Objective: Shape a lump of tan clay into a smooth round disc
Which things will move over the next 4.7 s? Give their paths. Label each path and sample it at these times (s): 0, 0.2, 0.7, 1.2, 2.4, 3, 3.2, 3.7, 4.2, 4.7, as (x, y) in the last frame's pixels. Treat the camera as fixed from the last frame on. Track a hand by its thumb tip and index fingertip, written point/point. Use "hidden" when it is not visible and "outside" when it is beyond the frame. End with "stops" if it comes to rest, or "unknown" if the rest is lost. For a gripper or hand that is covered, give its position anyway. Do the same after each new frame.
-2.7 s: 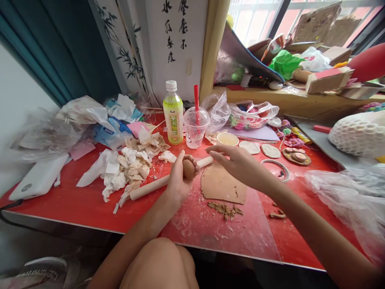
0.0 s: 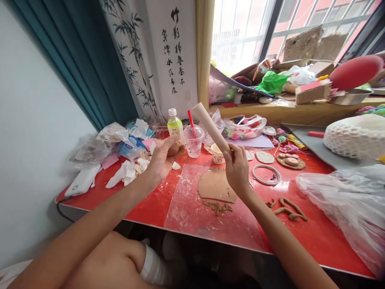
wooden rolling pin: (219, 140) (222, 139) (205, 151) (194, 163) (192, 173) (196, 166) (202, 158) (193, 167) (198, 173) (195, 180)
round lump of tan clay: (174, 148) (189, 148) (209, 163) (203, 172) hidden (207, 175) (211, 173) hidden hidden hidden
left hand: (176, 136)/(175, 139) (192, 135)/(192, 139) (201, 158)/(207, 152) (201, 166)/(204, 162) (199, 166)/(209, 159) (205, 166)/(210, 160) (209, 166)/(211, 162) (204, 168)/(209, 167) unknown
right hand: (225, 152)/(225, 145) (228, 151)/(226, 144) (215, 158)/(211, 146) (196, 183)/(200, 153) (199, 215)/(198, 172) (201, 187)/(204, 160) (212, 165)/(210, 153) (209, 176)/(202, 157) (197, 196)/(203, 160) (204, 219)/(206, 173)

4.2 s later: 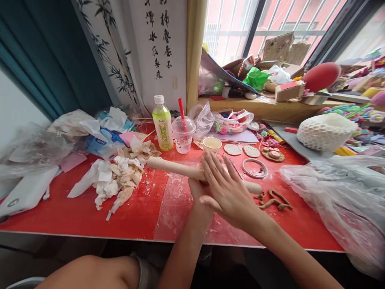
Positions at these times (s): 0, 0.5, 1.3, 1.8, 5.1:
wooden rolling pin: (202, 175) (197, 182) (202, 165) (207, 164) (194, 182)
right hand: (197, 200)/(202, 157) (207, 226)/(205, 172) (203, 172)/(215, 138) (219, 174)/(215, 161) (193, 217)/(189, 172)

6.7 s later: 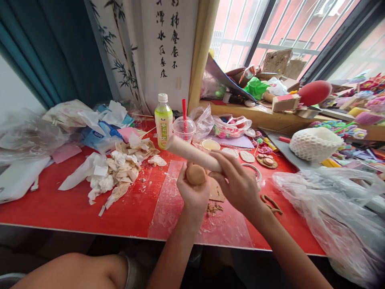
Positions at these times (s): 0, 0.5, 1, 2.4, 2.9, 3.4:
wooden rolling pin: (206, 161) (202, 180) (207, 173) (203, 165) (209, 172) (201, 158)
right hand: (211, 171)/(209, 153) (179, 204)/(179, 170) (185, 193)/(189, 155) (186, 183)/(195, 149) (182, 193)/(187, 157) (200, 170)/(199, 144)

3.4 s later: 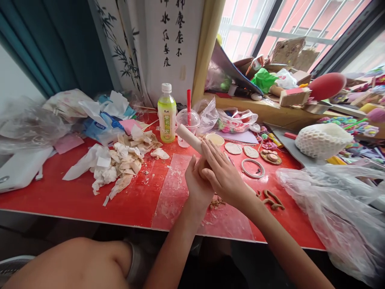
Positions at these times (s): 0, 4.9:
wooden rolling pin: (206, 151) (211, 174)
left hand: (197, 154)/(211, 149) (197, 162)/(202, 153)
right hand: (205, 163)/(204, 137) (189, 198)/(189, 156)

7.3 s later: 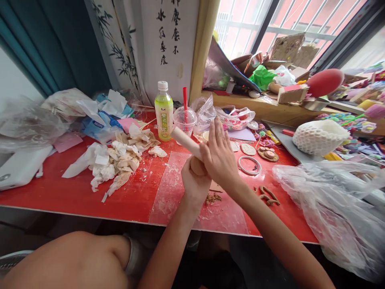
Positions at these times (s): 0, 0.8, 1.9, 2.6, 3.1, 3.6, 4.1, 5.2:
round lump of tan clay: (198, 166) (192, 164) (191, 131) (190, 146) (190, 155) (198, 160) (196, 165) (200, 164)
left hand: (196, 156)/(207, 147) (182, 152)/(198, 140) (202, 123)/(203, 123) unknown
right hand: (194, 153)/(205, 129) (201, 128)/(214, 100) unknown

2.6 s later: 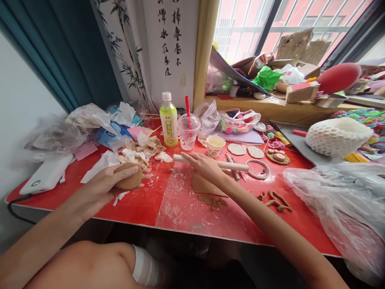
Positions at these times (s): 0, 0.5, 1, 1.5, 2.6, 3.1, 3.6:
round lump of tan clay: (193, 153) (193, 161) (202, 165) (200, 171) (204, 169) (211, 150) (196, 195)
right hand: (197, 164)/(183, 154) (196, 174)/(188, 168) (203, 169)/(201, 168) (199, 176)/(197, 173) (203, 170)/(200, 168) (213, 149)/(208, 147) (216, 161)/(212, 148)

